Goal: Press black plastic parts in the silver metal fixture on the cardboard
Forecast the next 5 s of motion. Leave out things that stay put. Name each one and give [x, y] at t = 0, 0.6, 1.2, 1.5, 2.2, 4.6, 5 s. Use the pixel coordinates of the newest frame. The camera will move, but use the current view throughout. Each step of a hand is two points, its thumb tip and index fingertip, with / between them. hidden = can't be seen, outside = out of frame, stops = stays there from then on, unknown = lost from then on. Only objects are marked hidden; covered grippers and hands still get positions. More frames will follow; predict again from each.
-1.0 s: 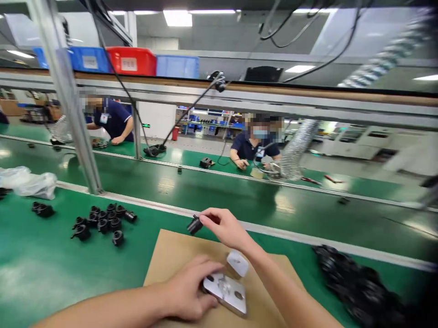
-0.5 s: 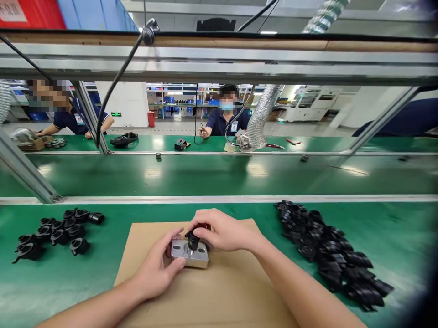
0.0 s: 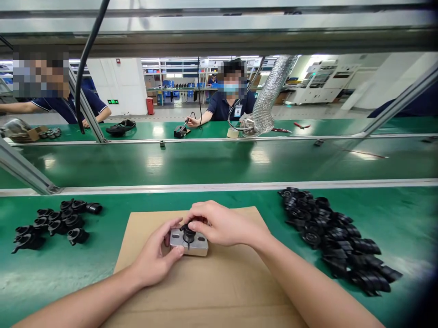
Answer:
black plastic part: [189, 233] [188, 230] [191, 242] [191, 242] hidden [325, 217] hidden
small silver metal press block: hidden hidden [210, 225] [211, 218] [192, 243] [196, 245] [196, 250]
left hand: [183, 245]/[180, 219] [183, 240]/[179, 217] [183, 258]/[187, 225] [183, 258]/[186, 225] [186, 261]/[186, 223] unknown
right hand: [192, 224]/[180, 228] [190, 235]/[177, 229] [215, 240]/[214, 223] [221, 227]/[208, 214] [203, 253]/[181, 236] [332, 235]/[312, 207] [200, 258]/[190, 245]

